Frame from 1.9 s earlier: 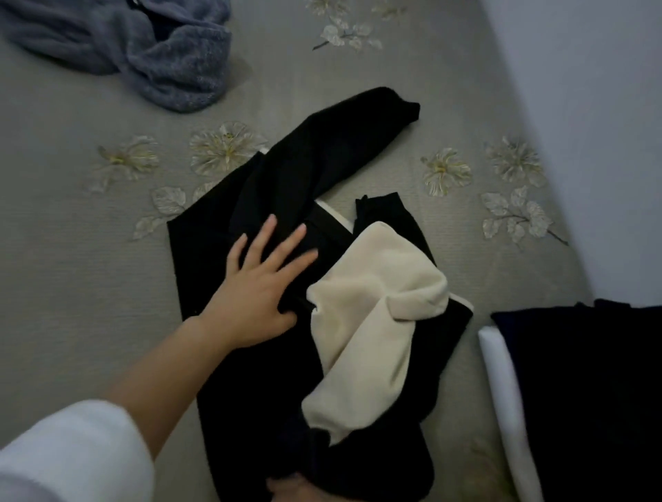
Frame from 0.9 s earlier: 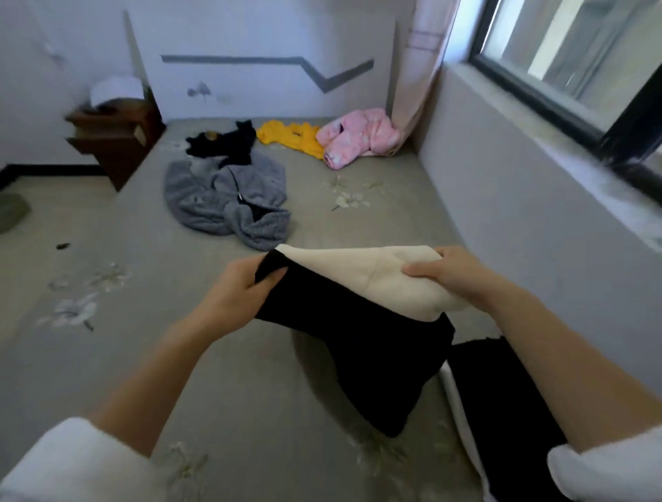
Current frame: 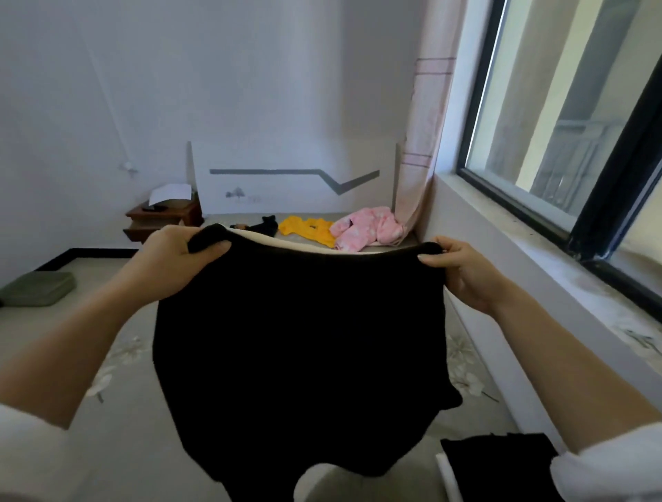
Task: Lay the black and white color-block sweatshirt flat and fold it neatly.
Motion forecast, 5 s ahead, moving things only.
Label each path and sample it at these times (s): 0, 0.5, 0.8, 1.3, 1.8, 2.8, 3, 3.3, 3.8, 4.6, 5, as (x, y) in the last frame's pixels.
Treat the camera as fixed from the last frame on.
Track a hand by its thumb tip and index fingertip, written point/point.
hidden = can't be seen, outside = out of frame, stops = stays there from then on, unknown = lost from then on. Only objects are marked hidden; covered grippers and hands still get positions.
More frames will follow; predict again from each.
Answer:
black and white hooded sweatshirt: (305, 352) (298, 323) (302, 334) (307, 240) (292, 378) (288, 454) (287, 447) (286, 442) (292, 449) (291, 443) (293, 436)
left hand: (228, 242)/(224, 256) (195, 257)/(224, 224) (230, 242)/(219, 243) (212, 222)/(225, 213) (195, 435)/(206, 420) (255, 467)/(248, 458) (250, 449)/(252, 448) (248, 435)/(243, 421) (289, 450)/(285, 426) (319, 462)/(305, 435) (320, 468)/(307, 439)
right hand: (416, 261)/(411, 252) (404, 209)/(402, 210) (385, 238)/(390, 237) (389, 213)/(395, 224) (362, 410)/(367, 416) (318, 470)/(325, 469) (327, 445)/(318, 448) (323, 434)/(330, 424) (306, 452)/(308, 431) (424, 422)/(442, 424) (411, 391)/(415, 382)

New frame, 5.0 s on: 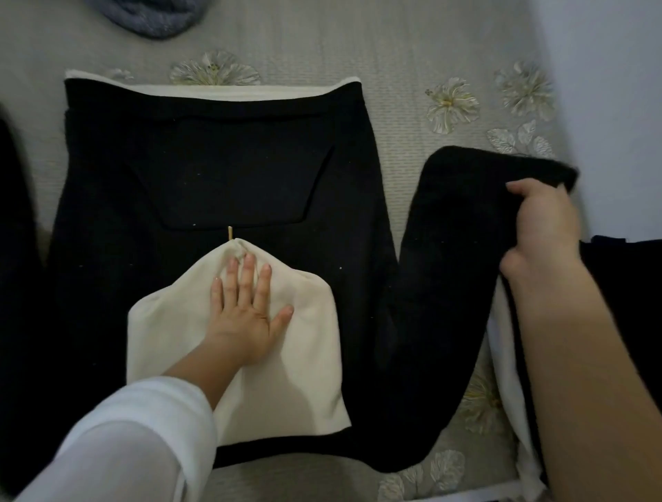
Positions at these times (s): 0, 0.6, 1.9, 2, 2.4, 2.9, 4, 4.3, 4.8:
black and white hooded sweatshirt: (233, 269) (222, 266) (192, 278) (178, 282) (170, 285) (179, 286) (175, 289) (178, 291) (184, 279)
left hand: (292, 303)/(263, 260) (205, 252)/(202, 228) outside outside outside (88, 385)/(24, 332) (112, 425)/(104, 420) (96, 386)/(92, 404) (122, 384)/(101, 375)
right hand: (499, 185)/(503, 165) (265, 279)/(275, 237) (174, 336)/(169, 290) (174, 336)/(169, 290) (177, 339)/(171, 290) (132, 294)/(132, 267) (129, 217)/(121, 199) (115, 219)/(126, 227) (205, 220)/(202, 232)

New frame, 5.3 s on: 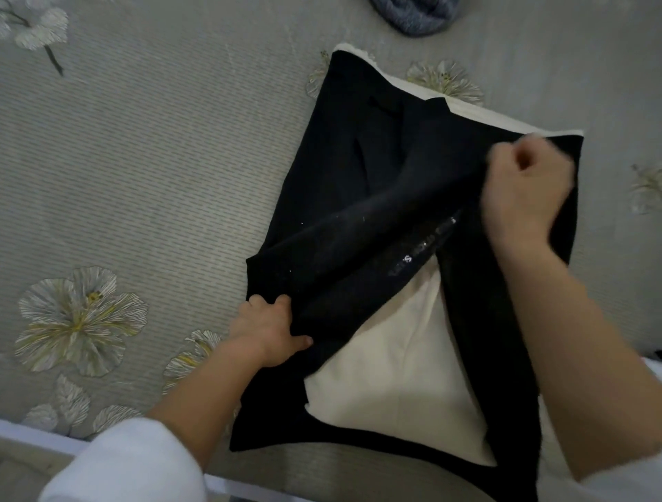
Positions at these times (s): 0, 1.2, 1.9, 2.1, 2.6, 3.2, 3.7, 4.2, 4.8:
black and white hooded sweatshirt: (409, 274) (430, 281) (427, 298) (432, 309) (455, 476) (469, 418) (447, 343) (439, 330) (430, 335)
left hand: (314, 337)/(285, 309) (320, 397)/(354, 315) (309, 459)/(350, 392) (313, 410)/(360, 380) outside (365, 317)/(358, 295) (363, 228)/(365, 216) (417, 315)/(417, 268) (391, 303)/(387, 259)
right hand: (499, 148)/(499, 173) (391, 318)/(383, 272) outside/(487, 440) (479, 461)/(480, 409) outside (581, 390)/(581, 357) (550, 281)/(562, 266) (474, 326)/(483, 283) (499, 318)/(507, 285)

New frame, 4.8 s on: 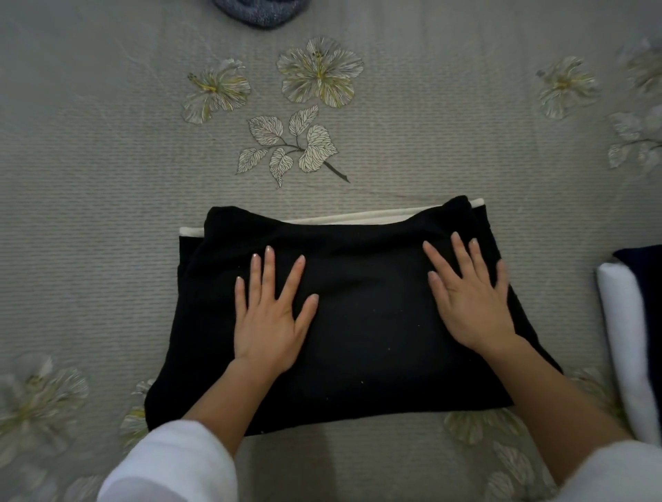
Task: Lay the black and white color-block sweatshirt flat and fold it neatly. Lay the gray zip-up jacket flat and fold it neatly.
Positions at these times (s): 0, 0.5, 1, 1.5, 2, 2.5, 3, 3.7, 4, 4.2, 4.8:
black and white hooded sweatshirt: (352, 316) (361, 308) (357, 329) (476, 394) outside outside (628, 359) (644, 228) stops
left hand: (312, 296)/(296, 254) (223, 335)/(155, 317) (246, 373)/(231, 350) (496, 398)/(492, 383) outside outside outside outside (440, 245)/(415, 172) (185, 240)/(173, 178) (76, 134)/(66, 106)
right hand: (431, 274)/(430, 239) (471, 303)/(501, 307) (489, 384)/(481, 340) outside outside outside outside outside (538, 328)/(579, 282) (327, 308)/(371, 261) (189, 149)/(216, 114)

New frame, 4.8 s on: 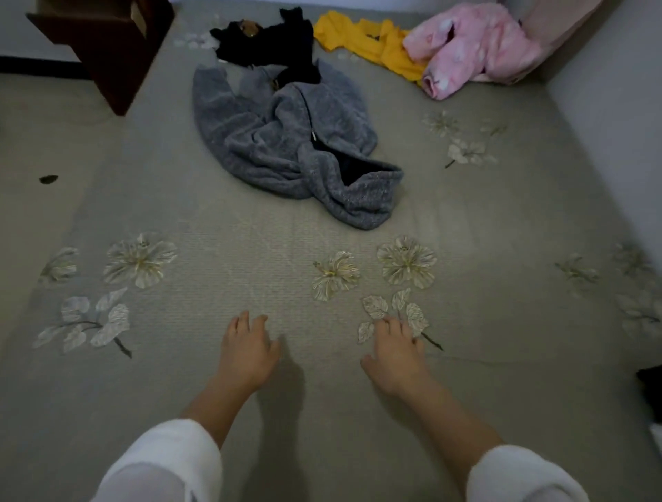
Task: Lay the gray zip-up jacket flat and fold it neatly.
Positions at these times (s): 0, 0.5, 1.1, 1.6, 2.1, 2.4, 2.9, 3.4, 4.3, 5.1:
gray zip-up jacket: (290, 137) (290, 137) (298, 156) (305, 241) (317, 370) (315, 398) (317, 398) (350, 347) (339, 281) (357, 220)
left hand: (275, 332)/(261, 307) (298, 285)/(263, 258) (298, 288)/(265, 257) (291, 355)/(273, 346) outside outside (228, 485)/(236, 490) outside unknown
right hand: (364, 349)/(373, 318) (347, 239)/(359, 202) (331, 263)/(334, 258) (341, 416)/(348, 416) outside (418, 481)/(415, 493) (411, 440)/(409, 439) outside unknown

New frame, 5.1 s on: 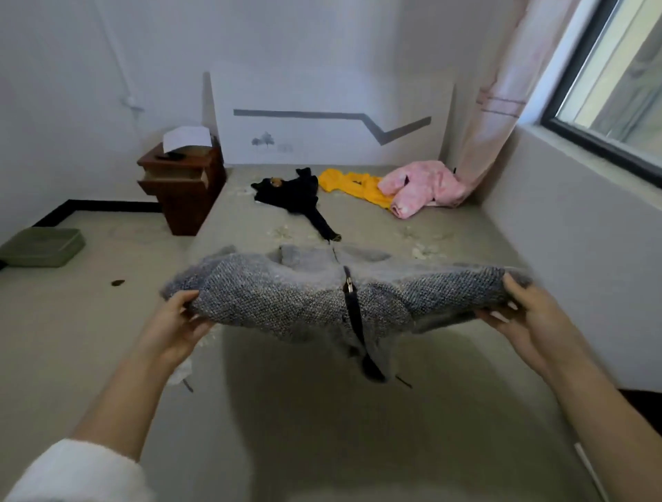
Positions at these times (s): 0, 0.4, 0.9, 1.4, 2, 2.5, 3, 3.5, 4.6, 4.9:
gray zip-up jacket: (341, 295) (332, 422) (334, 421) (335, 424) (339, 446) (340, 437) (338, 424) (338, 454) (338, 436) (336, 435)
left hand: (198, 295)/(204, 295) (223, 467)/(224, 456) outside outside outside (301, 472)/(313, 475) outside/(342, 478) outside (376, 476)/(345, 437) (377, 477)/(345, 437)
right hand: (504, 276)/(490, 271) (433, 456)/(435, 460) outside outside outside (408, 461)/(393, 464) outside/(370, 480) outside (421, 442)/(417, 432) (416, 427)/(421, 420)

